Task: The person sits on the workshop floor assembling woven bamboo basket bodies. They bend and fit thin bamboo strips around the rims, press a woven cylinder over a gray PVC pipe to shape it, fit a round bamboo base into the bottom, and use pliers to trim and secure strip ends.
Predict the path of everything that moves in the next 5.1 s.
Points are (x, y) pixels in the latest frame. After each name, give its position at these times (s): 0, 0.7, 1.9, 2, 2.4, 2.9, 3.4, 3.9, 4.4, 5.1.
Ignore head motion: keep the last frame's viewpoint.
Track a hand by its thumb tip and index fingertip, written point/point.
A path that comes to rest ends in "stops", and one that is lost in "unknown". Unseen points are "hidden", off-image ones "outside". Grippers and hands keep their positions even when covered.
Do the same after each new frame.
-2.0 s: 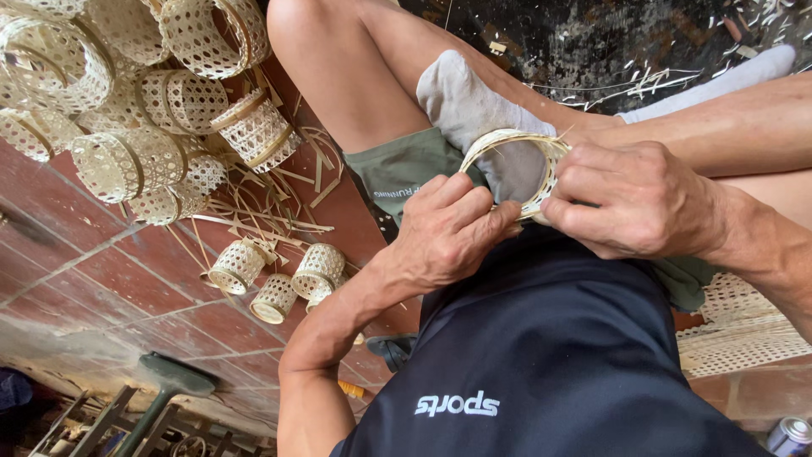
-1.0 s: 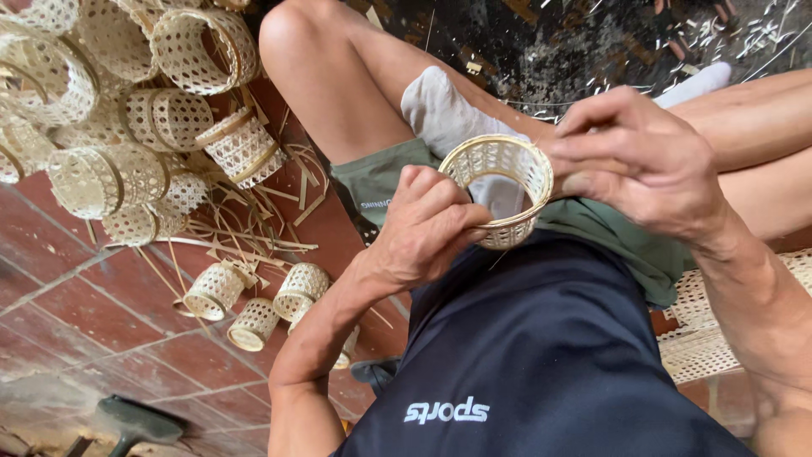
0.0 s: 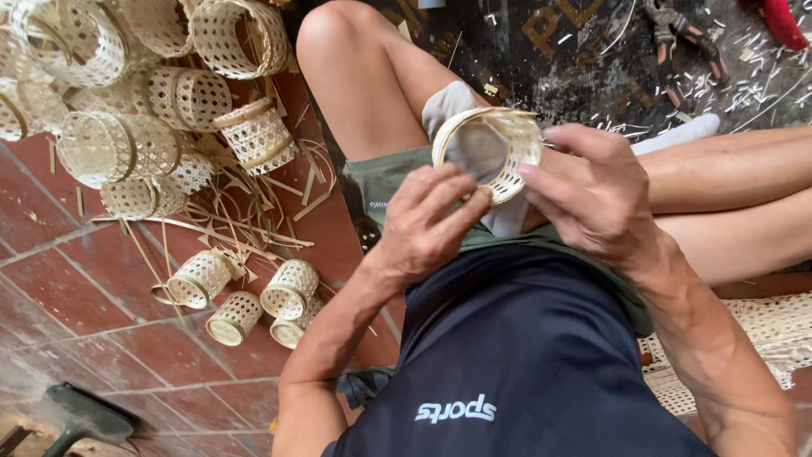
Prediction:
woven bamboo basket cylinder: (488, 155) (473, 152) (523, 181) (529, 179) (573, 139) (566, 76) (570, 75) (567, 75) (566, 82) (566, 83)
left hand: (479, 204)/(486, 187) (426, 163)/(426, 132) (507, 200)/(520, 171) (510, 185)/(530, 156) (577, 123)/(583, 107) (574, 36)/(573, 33) (583, 26)/(569, 28) (584, 29)/(562, 32) (558, 55)/(555, 38) (570, 41)/(553, 36)
right hand: (546, 189)/(545, 170) (465, 207)/(465, 198) (555, 207)/(570, 188) (557, 193)/(571, 177) (612, 137)/(618, 124) (594, 53)/(601, 49) (599, 42)/(602, 37) (599, 27)/(617, 47) (601, 52)/(613, 41) (598, 41)/(611, 50)

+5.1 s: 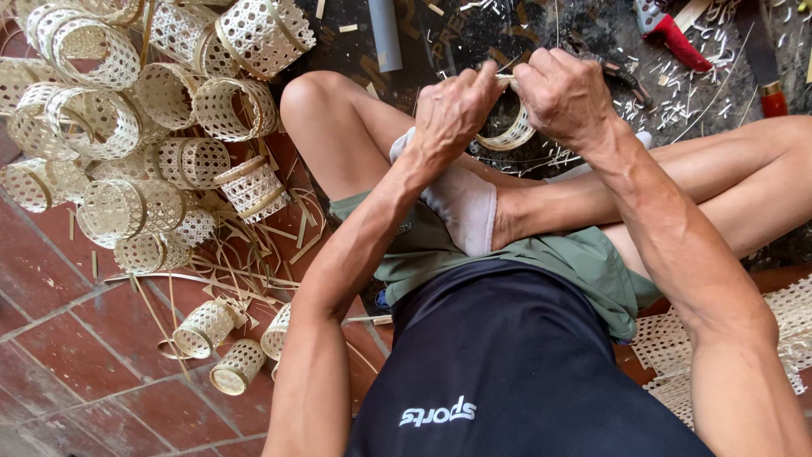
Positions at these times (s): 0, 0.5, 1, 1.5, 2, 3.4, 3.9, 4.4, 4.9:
woven bamboo basket cylinder: (502, 114) (502, 120) (502, 128) (508, 149) (512, 137) (515, 115) (514, 120) (515, 118) (521, 111)
left hand: (499, 82)/(484, 80) (496, 91)/(487, 86) (479, 116)/(490, 92) (493, 134)/(488, 124) (490, 117)/(498, 105) (484, 104)/(478, 77) (491, 110)/(487, 79) (488, 111)/(490, 85) (488, 116)/(489, 92)
right hand: (519, 79)/(530, 85) (515, 85)/(518, 85) (522, 100)/(536, 108) (525, 135)/(523, 125) (537, 103)/(536, 96) (534, 143)/(543, 158) (522, 83)/(543, 95) (551, 78)/(553, 70) (558, 101)/(558, 100)

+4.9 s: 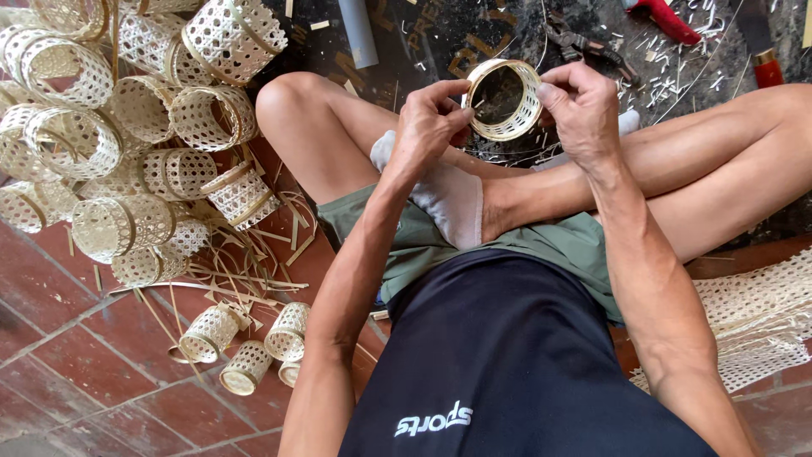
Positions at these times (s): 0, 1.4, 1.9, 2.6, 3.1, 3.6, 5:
woven bamboo basket cylinder: (504, 100) (462, 144) (450, 138) (457, 169) (461, 168) (457, 200) (481, 62)
left hand: (470, 107)/(470, 82) (435, 144)/(424, 109) (438, 158)/(425, 143) (426, 149)/(428, 139) (442, 142)/(429, 137) (442, 195)/(433, 168) (451, 70)/(436, 42)
right hand: (541, 87)/(541, 86) (493, 162)/(508, 144) (491, 157)/(489, 131) (467, 140)/(483, 145) (461, 137)/(465, 126) (474, 178)/(471, 163) (512, 39)/(512, 26)

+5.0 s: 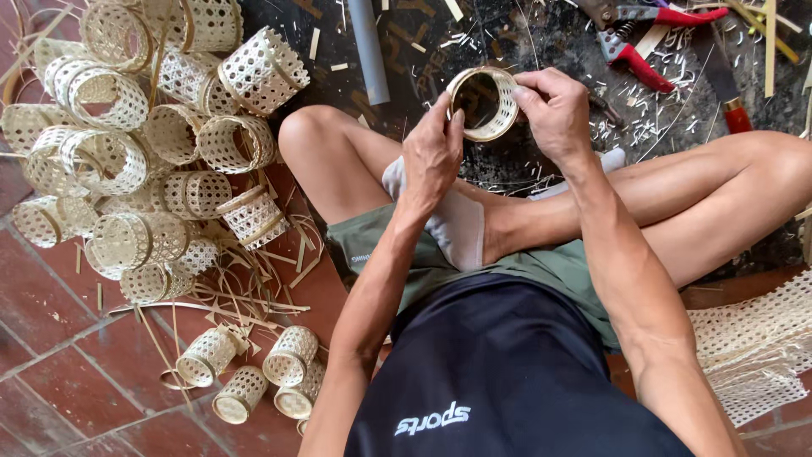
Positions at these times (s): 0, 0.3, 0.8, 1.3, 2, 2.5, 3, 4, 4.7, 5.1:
woven bamboo basket cylinder: (483, 104) (481, 110) (480, 112) (480, 101) (477, 73) stops
left hand: (458, 110)/(445, 86) (449, 109)/(447, 95) (470, 84)/(453, 94) (453, 110)/(450, 83) (434, 120)/(428, 106) (408, 133)/(405, 126) (407, 129)/(402, 118) (412, 118)/(408, 107) (514, 187)/(519, 192) (489, 176)/(487, 184)
right hand: (512, 85)/(512, 75) (509, 91)/(508, 82) (494, 81)/(505, 83) (505, 106)/(510, 105) (539, 78)/(555, 67) outside outside outside outside/(780, 211) (802, 303)/(768, 259)

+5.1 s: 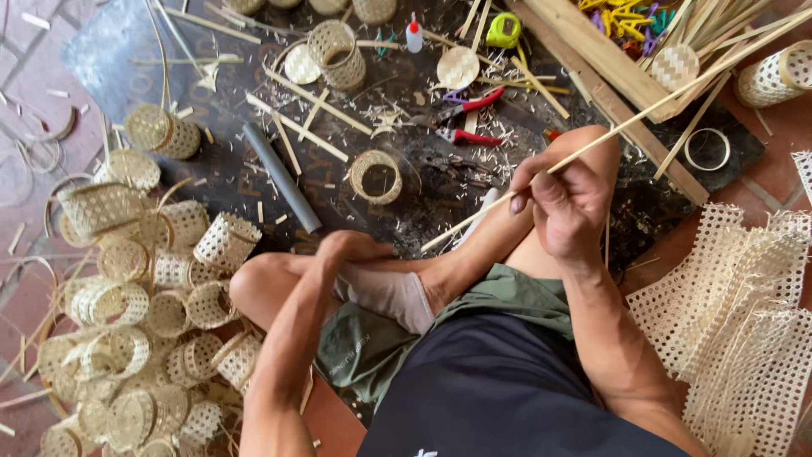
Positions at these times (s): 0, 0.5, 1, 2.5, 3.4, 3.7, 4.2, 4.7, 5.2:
long thin bamboo strip: (615, 131) (610, 134) (603, 116) (457, 158) (315, 95) (331, 89) (317, 89) (312, 100) (329, 116)
knife with red wooden handle: (548, 131) (548, 131) (548, 131) (548, 131) (568, 102) (576, 90) (504, 181) (494, 195) (492, 216)
left hand: (394, 222)/(403, 233) (295, 186)/(306, 177) (399, 218)/(399, 207) (312, 210)/(314, 205) (479, 172)/(475, 145) (456, 153)/(456, 129) (452, 157)/(455, 136) (440, 169)/(444, 151) (452, 195)/(451, 176)
right hand: (548, 180)/(528, 170) (563, 154)/(552, 145) (570, 122)/(566, 117) (738, 70)/(728, 65) (530, 116)/(527, 115) (524, 98)/(513, 77) (530, 193)/(494, 155) (514, 207)/(476, 171) (515, 216)/(473, 201)

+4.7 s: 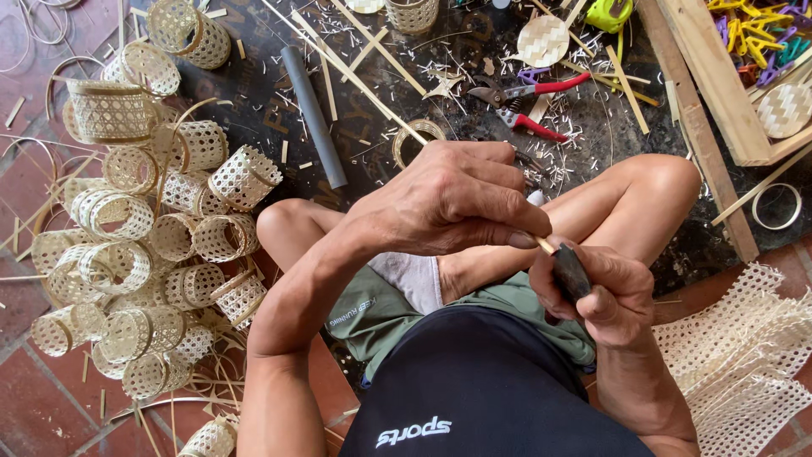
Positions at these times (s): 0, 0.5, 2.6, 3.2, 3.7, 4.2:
long thin bamboo strip: (396, 118) (407, 134) (316, 239) (306, 218) (140, 342) (244, 264)
knife with red wooden handle: (571, 274) (555, 288) hidden (392, 165) (442, 165) (472, 128)
left hand: (530, 249)/(541, 230) (528, 269)/(533, 248) (166, 25)/(256, 86) (149, 263)/(212, 259) (159, 344)/(206, 322) (307, 279)/(344, 279)
right hand: (593, 299)/(558, 239) (585, 301)/(539, 261) unknown

